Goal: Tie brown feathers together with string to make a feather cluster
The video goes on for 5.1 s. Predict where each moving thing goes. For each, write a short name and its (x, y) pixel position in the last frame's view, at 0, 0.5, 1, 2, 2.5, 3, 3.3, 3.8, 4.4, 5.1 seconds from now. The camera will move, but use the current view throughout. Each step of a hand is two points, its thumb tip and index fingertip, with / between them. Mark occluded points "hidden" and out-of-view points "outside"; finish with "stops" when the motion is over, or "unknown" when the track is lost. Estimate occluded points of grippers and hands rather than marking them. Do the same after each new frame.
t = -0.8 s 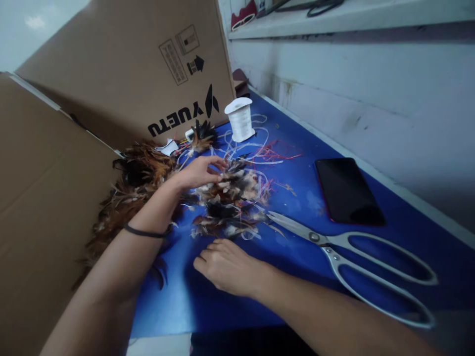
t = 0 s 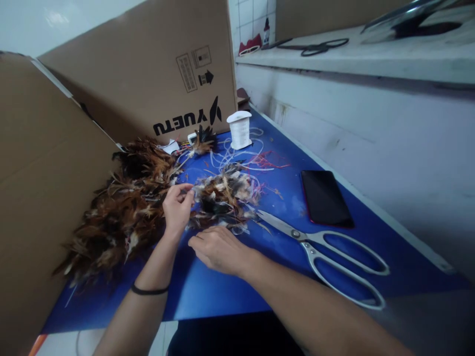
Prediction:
bunch of brown feathers: hidden hidden hidden hidden (204, 194) (201, 192) (203, 200) (203, 183) (197, 185) (202, 187)
left hand: (193, 192)/(192, 188) (185, 195)/(188, 192) (189, 198)/(194, 195) (197, 202)/(201, 194) (201, 202)/(205, 198) (196, 197)/(200, 198) (202, 200)/(205, 200) stops
right hand: (197, 247)/(199, 250) (206, 219)/(202, 220) (233, 192)/(229, 191) (224, 190)/(221, 192) (217, 195)/(215, 197) (214, 194)/(213, 193) (199, 208)/(206, 204) (203, 202)/(206, 200) (205, 199)/(208, 195) (208, 206)/(204, 204)

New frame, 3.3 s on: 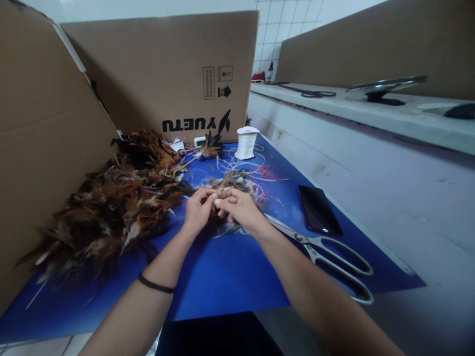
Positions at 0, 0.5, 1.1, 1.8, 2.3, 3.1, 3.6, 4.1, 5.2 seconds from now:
bunch of brown feathers: (217, 195) (221, 179) (215, 179) (219, 182) (221, 181) (226, 181) (233, 186) (233, 188) (199, 171)
left hand: (217, 195)/(217, 196) (220, 194)/(218, 195) (218, 193)/(217, 195) (220, 194)/(219, 196) (221, 194)/(221, 198) (223, 195)/(222, 198) (224, 198)/(225, 204) (227, 198)/(226, 207) (206, 185)/(206, 187)
right hand: (216, 201)/(221, 199) (220, 197)/(221, 195) (224, 192)/(225, 190) (222, 201)/(218, 199) (226, 192)/(227, 191) (224, 193)/(227, 193) (223, 193)/(223, 193) (224, 195)/(225, 196) (221, 210)/(215, 208)

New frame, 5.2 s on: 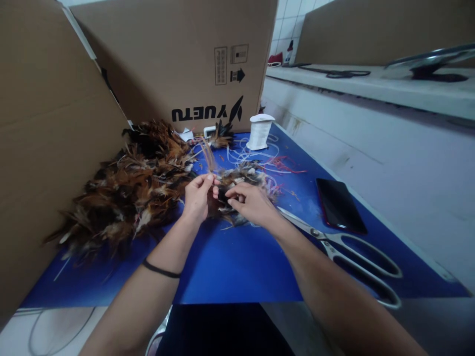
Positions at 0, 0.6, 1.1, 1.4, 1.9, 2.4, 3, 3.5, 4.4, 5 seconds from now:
bunch of brown feathers: (209, 159) (204, 157) (207, 159) (207, 159) (213, 160) (231, 169) (239, 173) (240, 174) (211, 163) (191, 160)
left hand: (216, 175)/(216, 177) (212, 172)/(213, 175) (212, 174)/(213, 177) (213, 175)/(214, 177) (218, 177)/(217, 180) (227, 182)/(226, 186) (232, 185)/(231, 190) (234, 189)/(235, 194) (217, 177)/(217, 183) (199, 169)/(201, 175)
right hand: (231, 201)/(225, 198) (226, 198)/(222, 201) (243, 186)/(240, 180) (223, 203)/(220, 205) (247, 174)/(248, 179) (239, 182)/(235, 181) (240, 187)/(230, 188) (238, 189)/(233, 188) (244, 177)/(241, 177) (213, 216)/(210, 214)

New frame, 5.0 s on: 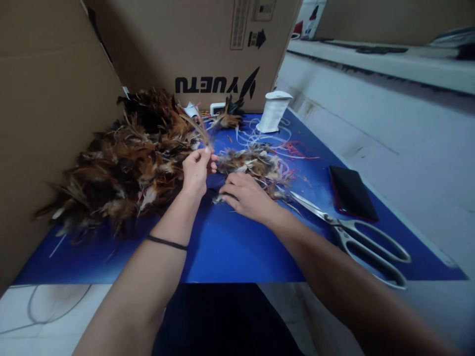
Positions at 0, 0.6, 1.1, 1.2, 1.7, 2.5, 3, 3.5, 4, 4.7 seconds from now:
bunch of brown feathers: (202, 133) (190, 130) (192, 132) (192, 131) (196, 134) (180, 130) (178, 130) (192, 133) (205, 149) (187, 136)
long black feather: (214, 158) (214, 158) (214, 158) (214, 158) (214, 158) (200, 147) (237, 107) (237, 71) (126, 79) hidden
left hand: (211, 145)/(212, 152) (199, 141)/(201, 148) (203, 145)/(205, 151) (203, 146)/(205, 151) (206, 148)/(208, 154) (185, 145)/(190, 150) (187, 146)/(190, 151) (200, 148)/(204, 155) (212, 153)/(216, 160) (193, 149)/(198, 153)
right hand: (223, 197)/(219, 195) (250, 170)/(246, 171) (241, 161)/(235, 158) (231, 159)/(228, 154) (241, 152)/(239, 154) (217, 164)/(217, 165) (236, 145)/(247, 150) (232, 131)/(238, 133) (157, 118)/(158, 121) (232, 151)/(229, 155)

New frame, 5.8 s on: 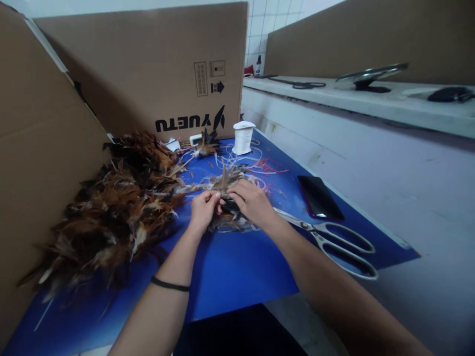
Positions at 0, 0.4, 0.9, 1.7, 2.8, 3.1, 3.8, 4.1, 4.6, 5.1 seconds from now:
bunch of brown feathers: (224, 180) (231, 182) (230, 183) (228, 181) (160, 171) (162, 171) (155, 171) (157, 170) (161, 169) (163, 169)
left hand: (222, 193)/(222, 199) (227, 194)/(227, 201) (227, 196)/(228, 201) (229, 198)/(229, 204) (169, 180)/(174, 185) (170, 181)/(175, 185) (160, 183)/(165, 184) (163, 182)/(168, 183) (168, 181)/(172, 183) (171, 180)/(176, 183)
right hand: (232, 193)/(226, 195) (233, 194)/(228, 197) (231, 197)/(227, 200) (232, 196)/(229, 199) (207, 191)/(204, 190) (201, 184)/(202, 183) (187, 195)/(190, 186) (196, 188)/(198, 186) (236, 178)/(236, 180) (203, 190)/(203, 185)

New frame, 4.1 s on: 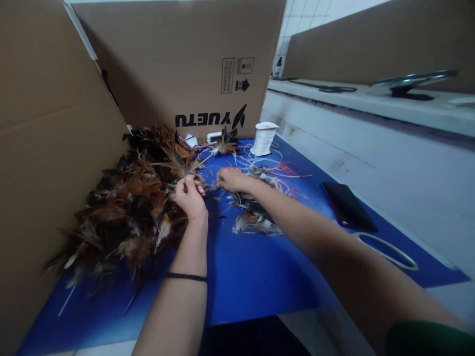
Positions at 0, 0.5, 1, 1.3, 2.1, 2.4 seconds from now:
bunch of brown feathers: (184, 163) (189, 162) (191, 163) (193, 163) (196, 164) (200, 164)
white string: (216, 183) (216, 183) (218, 186) (213, 173) (169, 171) hidden
left hand: (190, 175)/(194, 178) (195, 174)/(198, 178) (199, 174)/(201, 178) (200, 175)/(203, 179) (204, 177)/(208, 181) (207, 177)/(211, 181)
right hand: (217, 185)/(218, 183) (262, 178)/(261, 180) (226, 188)/(225, 183) (227, 173)/(224, 174) (216, 160)/(213, 157) unknown

